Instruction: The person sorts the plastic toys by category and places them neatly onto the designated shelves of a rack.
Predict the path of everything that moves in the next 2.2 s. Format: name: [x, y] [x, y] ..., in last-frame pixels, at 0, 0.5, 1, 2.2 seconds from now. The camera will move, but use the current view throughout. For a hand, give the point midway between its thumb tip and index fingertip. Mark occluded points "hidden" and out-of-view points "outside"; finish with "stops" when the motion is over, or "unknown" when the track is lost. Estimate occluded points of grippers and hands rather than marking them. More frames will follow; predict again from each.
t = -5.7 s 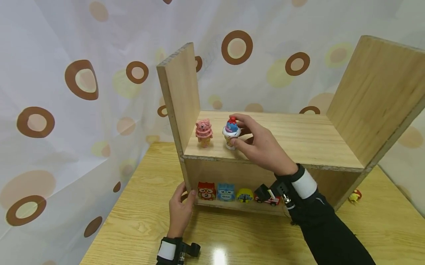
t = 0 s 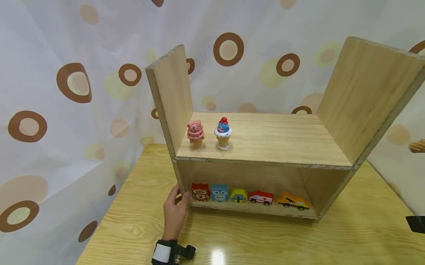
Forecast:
red and yellow ice cream cone toy: hidden hidden [359, 114] [258, 133]

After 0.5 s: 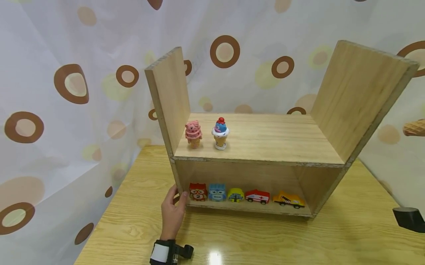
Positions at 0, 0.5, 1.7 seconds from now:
red and yellow ice cream cone toy: hidden [349, 113] [254, 133]

